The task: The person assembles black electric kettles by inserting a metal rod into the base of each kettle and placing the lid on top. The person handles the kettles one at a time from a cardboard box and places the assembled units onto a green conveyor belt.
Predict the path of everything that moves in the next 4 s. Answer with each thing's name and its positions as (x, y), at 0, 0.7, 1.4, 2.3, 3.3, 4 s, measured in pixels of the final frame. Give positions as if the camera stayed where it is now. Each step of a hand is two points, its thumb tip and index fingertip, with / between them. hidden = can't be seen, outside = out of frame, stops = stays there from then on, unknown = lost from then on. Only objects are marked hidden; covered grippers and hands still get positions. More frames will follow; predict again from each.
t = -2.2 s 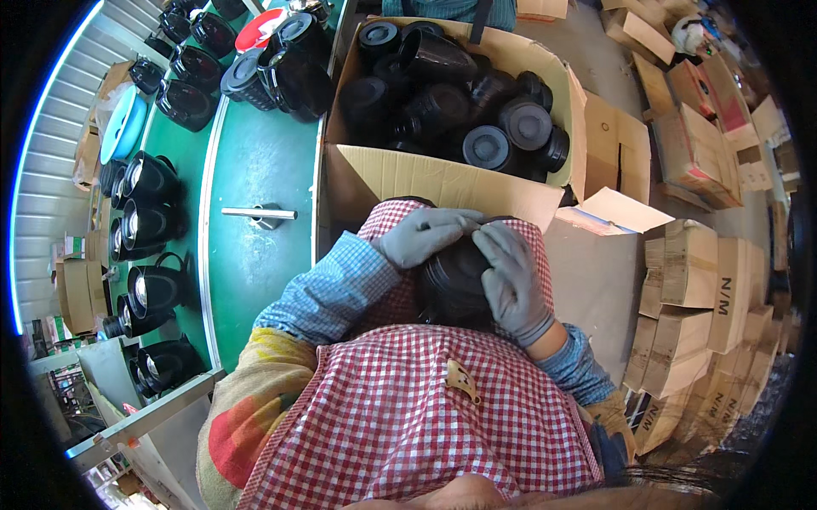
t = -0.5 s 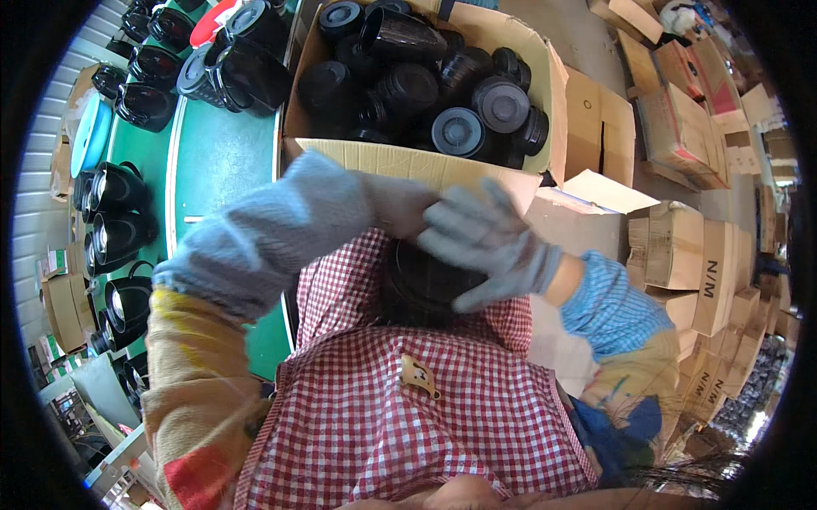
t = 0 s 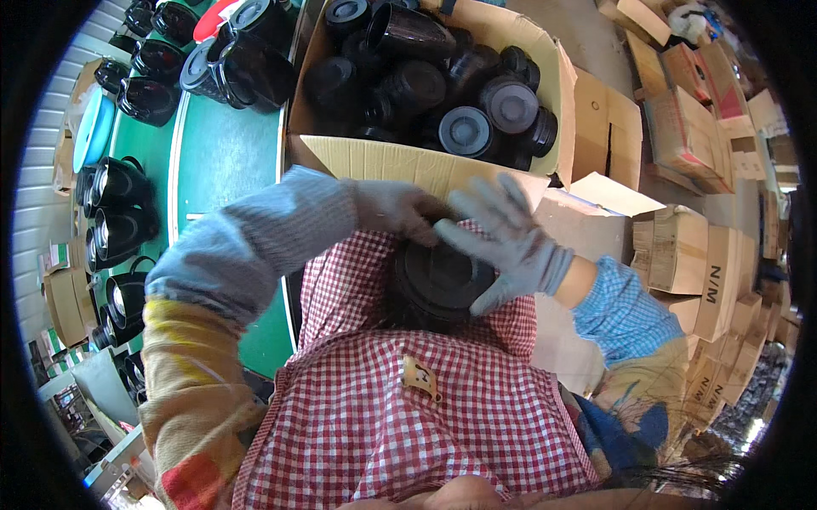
black kettle body: (431, 293) (432, 285) (426, 287) (429, 277) (430, 274) (432, 342)
round black kettle base cap: (444, 270) (440, 264) (435, 268) hidden (438, 250) (431, 344)
left hand: (435, 249)/(449, 229) (456, 237)/(476, 225) (458, 253)/(481, 233) (473, 263)/(480, 248) (440, 178)/(441, 174) (386, 341)/(368, 261)
right hand: (460, 308)/(431, 253) (447, 305)/(415, 267) (453, 302)/(416, 282) (409, 299)/(374, 287) (490, 215)/(503, 167) (437, 340)/(482, 268)

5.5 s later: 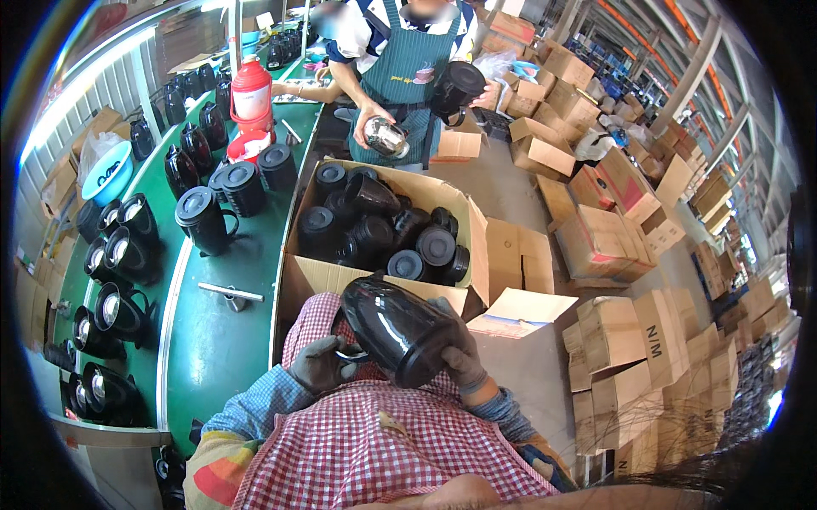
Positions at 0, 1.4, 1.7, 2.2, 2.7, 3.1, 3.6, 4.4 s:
black kettle body: (393, 326) (142, 182) (157, 174) stops
black kettle body: (138, 219) (138, 219) (138, 219) (137, 195) (264, 202) (388, 350) (382, 359) (378, 346)
left hand: (329, 335)/(341, 341) (156, 191)/(152, 190) (171, 186)/(166, 177) (140, 202)/(141, 184) (251, 247)/(245, 222) (352, 373)/(357, 357) (336, 334)/(367, 312) (333, 259)/(339, 250)
right hand: (449, 354)/(438, 303) (392, 313)/(392, 309) (390, 316)/(390, 312) (395, 324)/(393, 318) (408, 303)/(403, 284) (414, 318)/(398, 296) (426, 360)/(417, 334) (392, 366)/(371, 339)

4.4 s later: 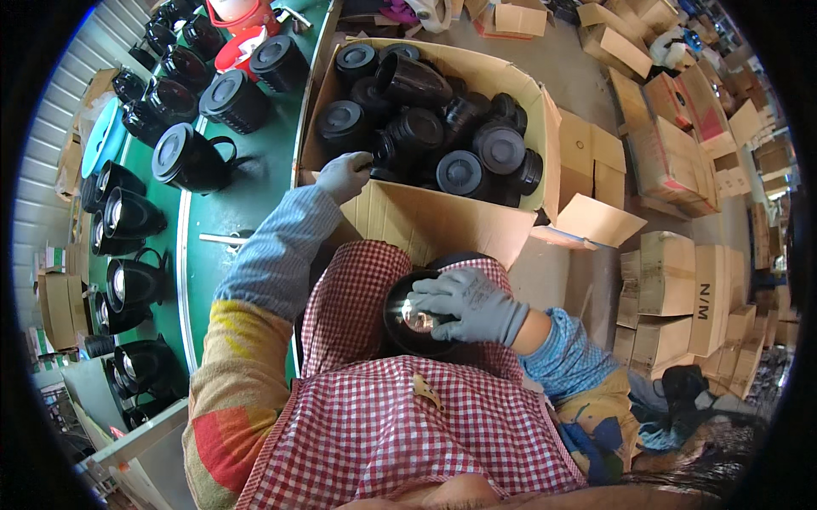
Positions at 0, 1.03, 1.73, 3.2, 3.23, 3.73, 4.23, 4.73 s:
black kettle body: (419, 315) (437, 318) (430, 357) (449, 349) (453, 353) (449, 349) (436, 346) (435, 329)
round black kettle base cap: hidden (440, 252) (440, 336) (452, 326) (456, 327) (453, 323) (441, 320) (443, 310)
left hand: (366, 172)/(374, 158) (404, 222)/(412, 197) (422, 306)/(446, 299) (443, 347)/(449, 264) (446, 358)/(456, 275) (432, 334)/(429, 255) (431, 301)/(425, 241) (454, 268)/(460, 260)
right hand: (436, 334)/(411, 299) (484, 261)/(456, 226) (460, 324)/(452, 317) (469, 322)/(462, 276) (468, 326)/(461, 278) (453, 362)/(449, 308) (455, 380)/(445, 323) (444, 353)/(419, 303)

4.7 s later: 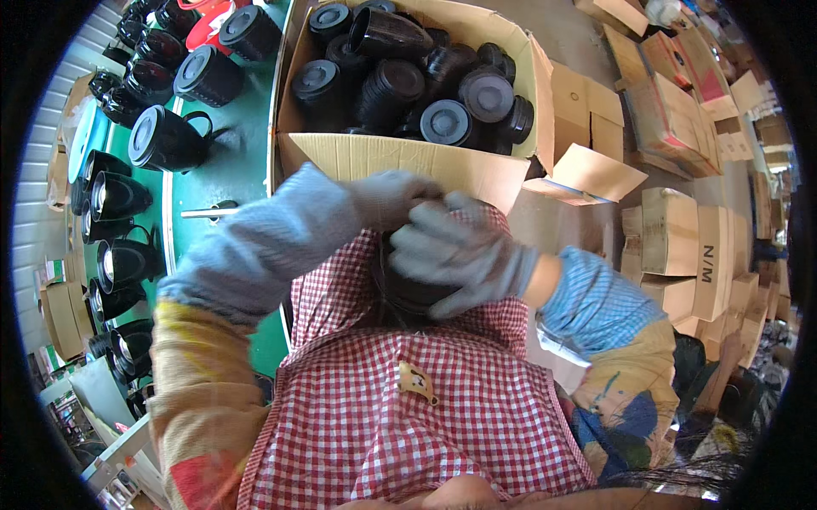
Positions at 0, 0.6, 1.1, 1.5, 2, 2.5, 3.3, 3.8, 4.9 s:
black kettle body: (416, 280) (410, 284) (431, 271) (405, 281) (416, 267) stops
metal T-handle wrench: (217, 213) (217, 213) (217, 213) (217, 213) (220, 212) (411, 231) (410, 219) (409, 211) (436, 223)
left hand: (437, 214)/(445, 207) (465, 225)/(462, 224) (471, 243)/(457, 235) (445, 225)/(456, 219) (216, 218)/(211, 209) (395, 244)/(391, 217) (425, 209)/(417, 212) (459, 313)/(479, 287) (394, 281)/(386, 283)
right hand: (430, 307)/(397, 253) (410, 320)/(367, 287) (376, 309)/(337, 295) (413, 315)/(375, 288) (455, 228)/(455, 181) (454, 234)/(445, 193) (428, 311)/(393, 241) (479, 191)/(393, 177) (444, 232)/(451, 218)

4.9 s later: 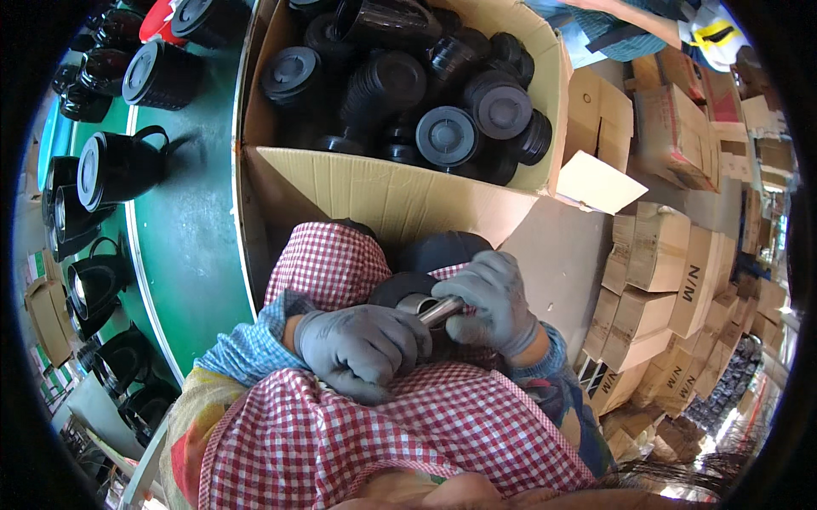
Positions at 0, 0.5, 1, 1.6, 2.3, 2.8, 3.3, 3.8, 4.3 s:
black kettle body: (411, 312) (399, 310) (209, 297) (66, 129) (88, 108) stops
round black kettle base cap: (411, 300) (400, 287) (210, 267) hidden hidden hidden hidden hidden hidden
black kettle body: (64, 175) (64, 175) (64, 175) (64, 175) (64, 175) (61, 158) hidden (366, 274) (415, 328)
metal T-handle wrench: (431, 314) (533, 226) (373, 183) (191, 195) stops
left hand: (387, 402)/(377, 389) (334, 347)/(362, 343) (201, 354)/(191, 328) (72, 145)/(74, 146) (49, 150)/(46, 149) (53, 165)/(56, 163) unknown
right hand: (439, 319)/(447, 291) (533, 224)/(517, 223) (412, 179)/(410, 176) (234, 161)/(240, 137) (273, 158)/(267, 135) (270, 174)/(268, 139) (242, 153)/(237, 126) (414, 270)/(422, 210) (442, 291)/(426, 259)

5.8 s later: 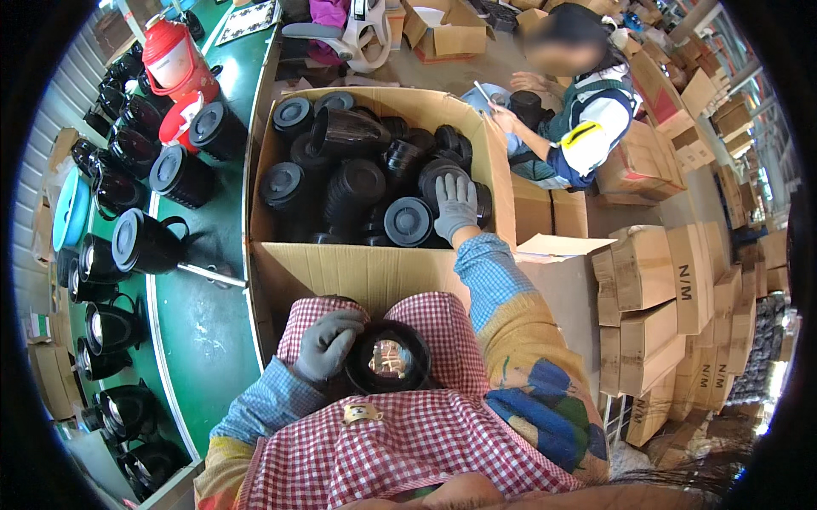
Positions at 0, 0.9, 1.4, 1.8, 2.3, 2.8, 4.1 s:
black kettle body: (388, 361) (398, 366) (398, 366) (399, 384) stops
round black kettle base cap: (443, 181) (429, 281) (413, 354) (403, 374) stops
left hand: (348, 335)/(358, 330) (349, 304)/(355, 262) (372, 331)/(405, 329) (380, 348)/(402, 350) (386, 353)/(401, 352) (391, 355)/(403, 353) (379, 360)/(400, 351)
right hand: (437, 214)/(439, 178) (463, 314)/(450, 270) (450, 349)/(416, 334) (426, 364)/(422, 367) (428, 358)/(427, 364) (426, 361)/(427, 364) (415, 377)/(406, 347)

